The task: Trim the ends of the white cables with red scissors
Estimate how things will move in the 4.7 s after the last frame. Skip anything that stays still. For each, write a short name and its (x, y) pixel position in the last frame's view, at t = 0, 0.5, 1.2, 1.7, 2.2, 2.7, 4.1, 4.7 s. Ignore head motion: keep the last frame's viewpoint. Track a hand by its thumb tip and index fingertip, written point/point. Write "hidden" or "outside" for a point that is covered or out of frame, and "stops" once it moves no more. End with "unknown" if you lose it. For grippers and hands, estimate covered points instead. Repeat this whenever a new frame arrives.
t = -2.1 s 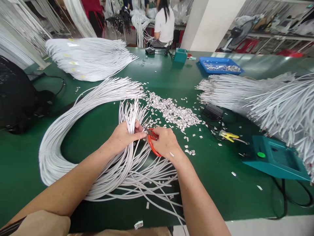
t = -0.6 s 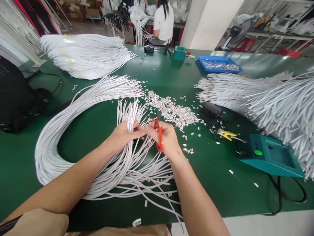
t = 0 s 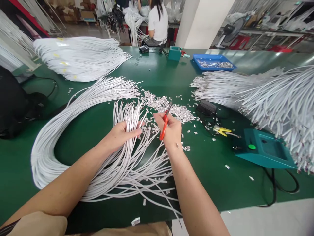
red-handled scissors: (165, 122) (162, 124) (155, 129) (152, 129) (153, 129) (162, 123) stops
left hand: (143, 129)/(143, 125) (150, 127)/(143, 126) (150, 123)/(142, 120) (148, 124)/(141, 120) (146, 122)/(137, 119) (147, 124)/(140, 120) stops
right hand: (155, 114)/(154, 118) (149, 119)/(149, 123) (150, 125)/(155, 131) (152, 126)/(155, 132) (152, 127)/(155, 132) (152, 120)/(150, 120) stops

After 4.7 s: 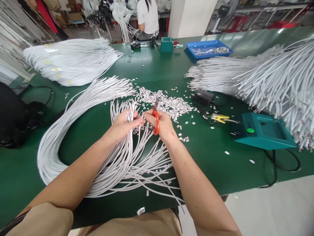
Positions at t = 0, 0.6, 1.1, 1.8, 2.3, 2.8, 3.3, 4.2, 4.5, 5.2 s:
red-handled scissors: (156, 117) (159, 115) (154, 118) (153, 122) (147, 125) (150, 124) (156, 117) (150, 120) (155, 117) (162, 113)
left hand: (144, 120)/(135, 118) (144, 121)/(135, 118) (144, 122)/(141, 118) (141, 119)/(130, 118) (142, 120)/(135, 118) (141, 118)/(131, 118) (143, 120)/(135, 119) (142, 120)/(134, 118) (143, 120)/(138, 118) (147, 118)/(144, 119)
right hand: (144, 114)/(143, 116) (146, 110)/(147, 116) (146, 112)/(145, 113) (147, 118)/(152, 124) (146, 123)/(150, 129) (145, 122)/(149, 127) (144, 116)/(143, 116) (140, 116)/(144, 120) (144, 112)/(145, 115) (147, 110)/(148, 110)

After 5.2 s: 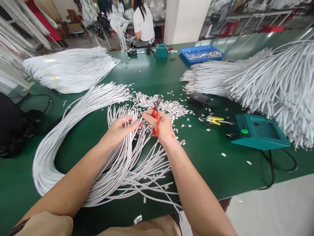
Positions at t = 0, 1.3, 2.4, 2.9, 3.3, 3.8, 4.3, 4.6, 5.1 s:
red-handled scissors: (156, 117) (149, 126) (155, 120) (155, 120) (151, 121) (156, 118) (156, 117) (155, 118) (148, 126)
left hand: (142, 123)/(140, 124) (139, 122)/(135, 121) (140, 121)/(132, 122) (142, 124)/(134, 123) (140, 123)/(132, 121) (140, 123)/(140, 123) (143, 122)/(142, 123) (142, 121)/(139, 118) (141, 120)/(140, 119)
right hand: (141, 115)/(142, 115) (148, 124)/(149, 127) (142, 117)/(142, 118) (142, 117)/(141, 121) (139, 119)/(142, 122) (145, 114)/(146, 115) (142, 115)/(142, 115) (145, 114)/(144, 114) (146, 125)/(151, 129)

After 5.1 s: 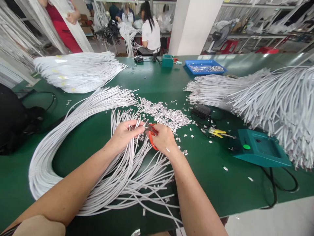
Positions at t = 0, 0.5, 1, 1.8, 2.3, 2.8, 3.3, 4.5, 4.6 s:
red-handled scissors: (152, 133) (151, 133) (161, 127) (160, 128) (160, 127) (161, 127) (156, 127) (152, 133) (157, 131)
left hand: (145, 127)/(144, 126) (145, 127)/(143, 127) (145, 127)/(145, 130) (147, 131)/(146, 132) (146, 128)/(143, 127) (142, 134)/(144, 123) (147, 130)/(139, 130) (144, 126)/(145, 127) (144, 126)/(145, 127)
right hand: (149, 132)/(154, 137) (149, 131)/(153, 137) (150, 124)/(148, 124) (148, 125)/(147, 126) (148, 122)/(149, 125) (154, 120)/(152, 121) (146, 123)/(146, 124) (150, 131)/(151, 136) (150, 128)/(149, 129)

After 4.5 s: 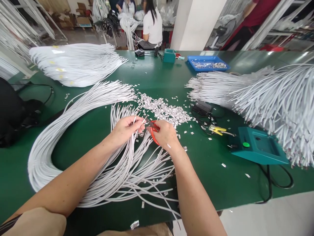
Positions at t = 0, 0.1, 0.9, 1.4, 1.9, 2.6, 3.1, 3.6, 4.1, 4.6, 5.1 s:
red-handled scissors: (153, 129) (158, 126) (160, 123) (157, 125) (163, 121) (154, 126) (149, 134) (146, 134) (155, 126) (157, 124) (154, 125)
left hand: (145, 121)/(145, 123) (145, 122)/(145, 123) (146, 125)/(145, 123) (144, 124)/(138, 124) (141, 129)/(143, 121) (142, 130)/(133, 126) (140, 127)/(131, 124) (141, 128)/(132, 125) (142, 127)/(133, 125) (143, 128)/(134, 126) (136, 131)/(138, 121)
right hand: (150, 127)/(152, 131) (150, 123)/(149, 125) (149, 120)/(147, 120) (146, 119)/(146, 126) (158, 118)/(156, 117) (143, 121)/(146, 129) (145, 131)/(150, 136) (146, 131)/(148, 137) (144, 124)/(142, 124) (146, 119)/(147, 127) (153, 125)/(152, 128)

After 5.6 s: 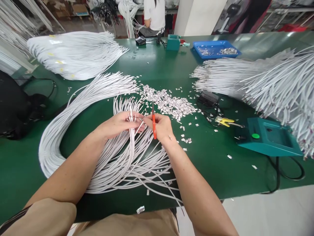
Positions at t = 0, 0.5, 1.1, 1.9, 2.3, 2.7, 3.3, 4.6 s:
red-handled scissors: (154, 121) (154, 123) (148, 128) (157, 118) (157, 119) (158, 119) (157, 118) (160, 116)
left hand: (143, 124)/(144, 120) (143, 121)/(142, 118) (143, 121)/(139, 120) (144, 120)/(143, 125) (144, 121)/(146, 120) (144, 122)/(145, 115) (145, 122)/(146, 114) (142, 119)/(140, 109)
right hand: (143, 119)/(144, 123) (147, 119)/(150, 125) (146, 125)/(149, 131) (143, 117)/(142, 117) (143, 116)/(145, 120) (143, 117)/(144, 118) (145, 116)/(146, 119) (150, 110)/(150, 116)

